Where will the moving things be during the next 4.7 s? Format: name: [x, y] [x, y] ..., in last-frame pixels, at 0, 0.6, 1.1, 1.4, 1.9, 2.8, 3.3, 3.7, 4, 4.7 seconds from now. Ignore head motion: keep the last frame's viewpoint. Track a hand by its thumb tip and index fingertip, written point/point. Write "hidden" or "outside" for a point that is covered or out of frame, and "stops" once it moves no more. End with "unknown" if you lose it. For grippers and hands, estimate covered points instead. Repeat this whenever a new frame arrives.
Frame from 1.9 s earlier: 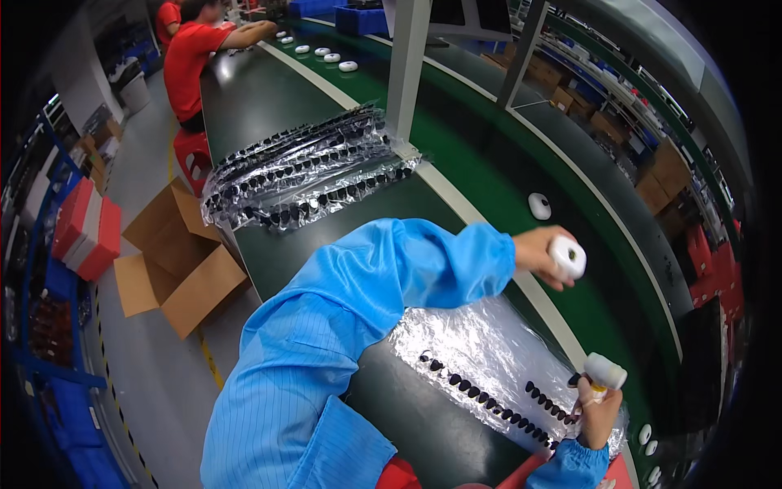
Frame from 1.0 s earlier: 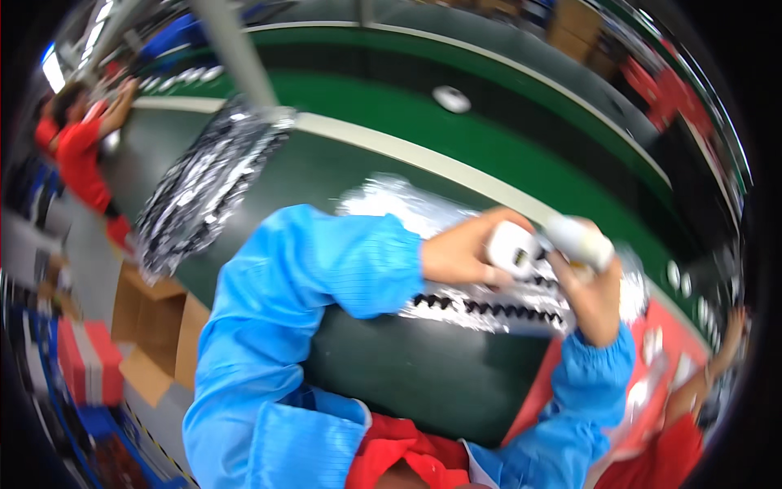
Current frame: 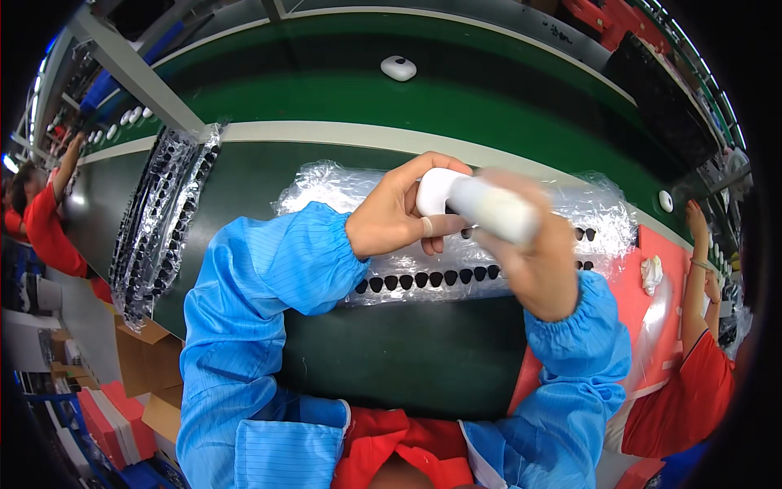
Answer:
white earbud case: [439, 193] [412, 132] [428, 104] stops
small white glue bottle: [492, 209] [507, 166] [479, 202] [459, 206] [469, 199] [463, 201] [462, 202] [459, 199] [474, 199] [473, 198]
small black plastic insert: [442, 169] [421, 133] [430, 101] stops
left hand: [460, 223]/[465, 176] [412, 154]/[405, 129] [411, 135]/[406, 126] [434, 241]/[411, 234] [438, 244]/[413, 232] [428, 247]/[412, 233] [428, 247]/[410, 234] [428, 244]/[410, 231] [437, 245]/[425, 231] [437, 243]/[425, 229]
right hand: [475, 233]/[489, 177] [497, 188]/[508, 161] [463, 225]/[479, 205] [454, 227]/[470, 209] [470, 225]/[467, 214] [464, 224]/[463, 213] [464, 224]/[462, 213] [461, 223]/[459, 215] [473, 224]/[473, 217] [473, 222]/[472, 214]

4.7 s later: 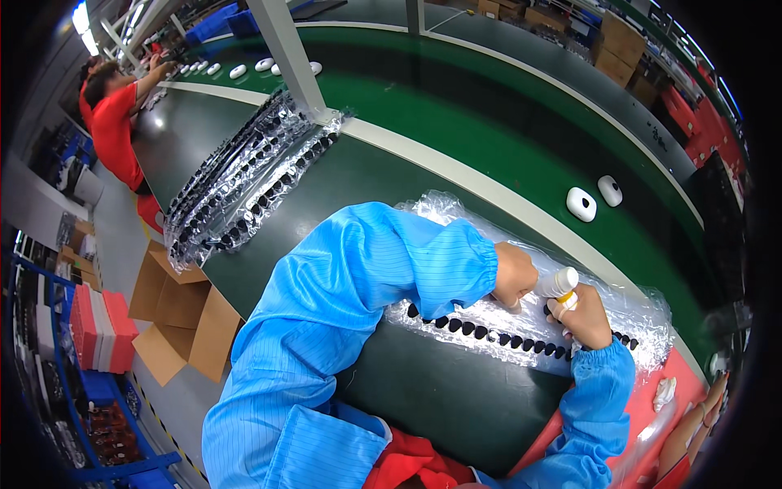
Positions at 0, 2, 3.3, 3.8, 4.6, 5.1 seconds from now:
white earbud case: [313, 68] [313, 68] [366, 75] [599, 182] [590, 280] [583, 263]
small white glue bottle: [557, 282] [560, 281] [543, 290] [592, 283] [585, 286] [580, 281]
small black plastic insert: [547, 309] [542, 310] [556, 294] [614, 291] [585, 293] [579, 237]
left hand: [513, 313]/[507, 295] [514, 312]/[508, 295] [371, 83]/[355, 73] [537, 188]/[539, 161] [557, 317]/[578, 275] [557, 298]/[572, 263]
right hand: [550, 306]/[550, 296] [550, 304]/[552, 295] [539, 311]/[542, 291] [579, 301]/[589, 284] [569, 300]/[584, 276] [569, 296]/[589, 265]

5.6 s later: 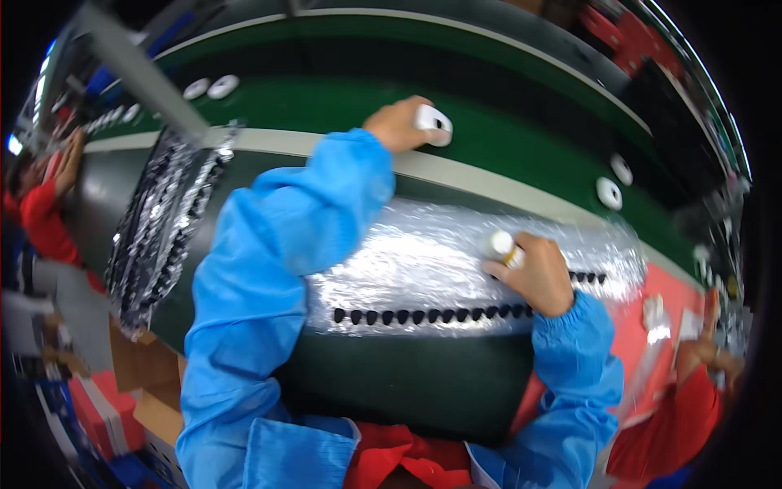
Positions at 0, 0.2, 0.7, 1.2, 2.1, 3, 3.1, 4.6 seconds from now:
white earbud case: [434, 125] [440, 122] [569, 170] stops
white earbud case: [222, 87] [222, 87] [240, 82] [437, 92] stops
small white glue bottle: [497, 244] [517, 252] [509, 250] [519, 243] [508, 238] stops
small black plastic insert: [440, 123] [443, 118] [574, 170] stops
left hand: [444, 140]/[429, 115] [435, 124]/[414, 97] [263, 84]/[239, 72] [379, 95]/[361, 68] [469, 285]/[464, 270] stops
right hand: [496, 266]/[511, 248] [517, 273]/[515, 255] [510, 273]/[502, 255] [514, 267]/[511, 251] [506, 266]/[503, 259] stops

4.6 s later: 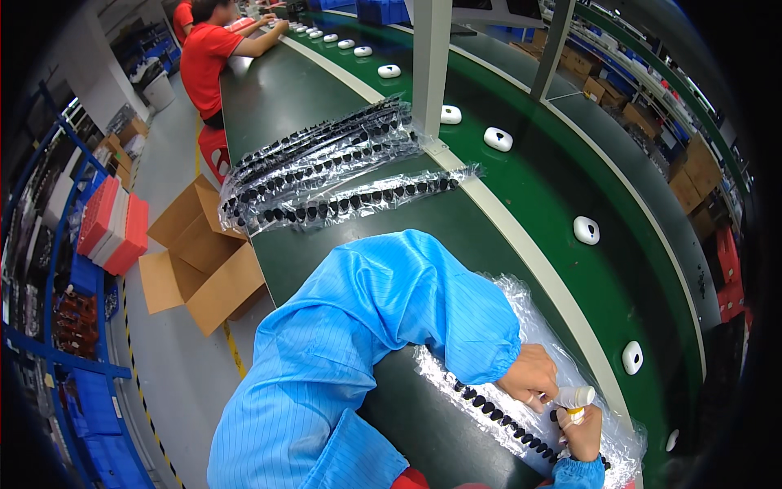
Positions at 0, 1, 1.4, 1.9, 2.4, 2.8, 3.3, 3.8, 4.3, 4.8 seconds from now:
white earbud case: [450, 114] [456, 119] [577, 173] [621, 419] [604, 399] [591, 386] [594, 308] [602, 290] [631, 343] [631, 343]
small white glue bottle: [575, 396] [562, 394] [584, 401] [618, 408] [609, 407] [607, 408] [622, 405] [586, 386] stops
small black plastic insert: [553, 416] [535, 414] [546, 413] [570, 396] [568, 393] [582, 354] [594, 311] [615, 327] [634, 342] [634, 342]
left hand: [533, 412]/[538, 400] [458, 133]/[456, 110] [552, 189]/[570, 158] [570, 422]/[608, 388] [578, 418]/[607, 386] [582, 409]/[607, 382] [597, 334]/[600, 305] [596, 306]/[610, 290] [573, 377]/[579, 369] [575, 376]/[580, 368]
right hand: [559, 413]/[560, 407] [549, 415]/[553, 401] [565, 418]/[572, 403] [601, 414]/[613, 401] [594, 414]/[618, 401] [595, 419]/[621, 398] [610, 418]/[631, 396] [576, 397]/[593, 381] [568, 392]/[582, 380] [572, 392]/[585, 378]

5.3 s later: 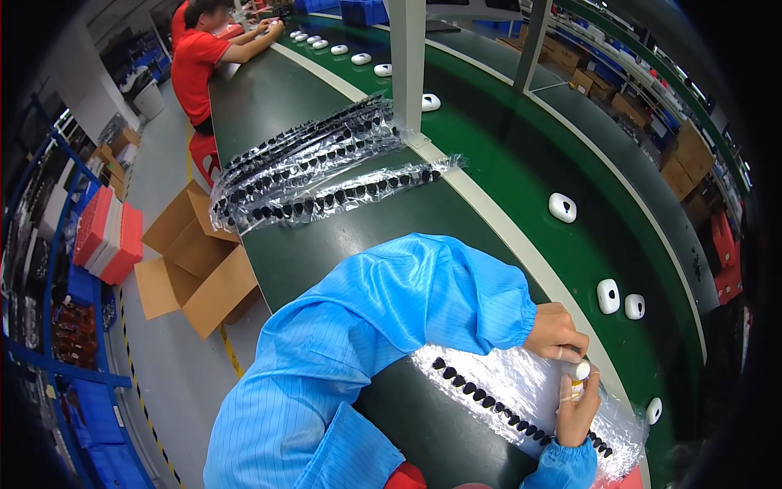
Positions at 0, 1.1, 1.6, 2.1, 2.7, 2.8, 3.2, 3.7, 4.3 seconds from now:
small white glue bottle: [579, 370] [579, 371] [580, 371] [580, 370] [579, 366] [581, 374] [615, 488] outside hidden
left hand: [570, 361]/[574, 354] [572, 361]/[575, 354] [572, 361]/[576, 353] [573, 362]/[576, 353] [569, 354]/[569, 345] [566, 360]/[568, 350] [485, 368]/[524, 356] [481, 370]/[506, 353] [506, 450]/[542, 436]
right hand: [569, 378]/[582, 364] [569, 379]/[580, 365] [569, 378]/[580, 364] [569, 378]/[581, 364] [568, 373]/[581, 361] [574, 384]/[591, 370] [603, 486]/[623, 482] outside [622, 443]/[647, 436]

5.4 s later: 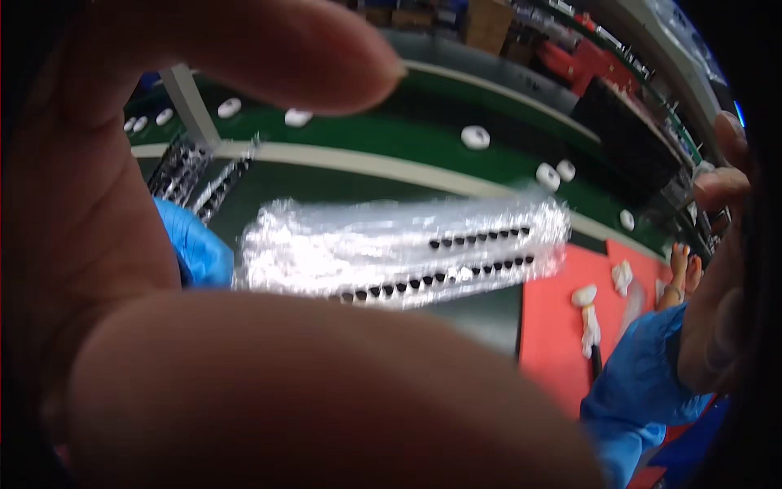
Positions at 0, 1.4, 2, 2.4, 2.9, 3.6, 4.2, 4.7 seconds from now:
open cardboard box: [149, 376] [149, 376] [149, 376] [149, 376] [149, 376] [162, 379] [174, 389] [224, 404]

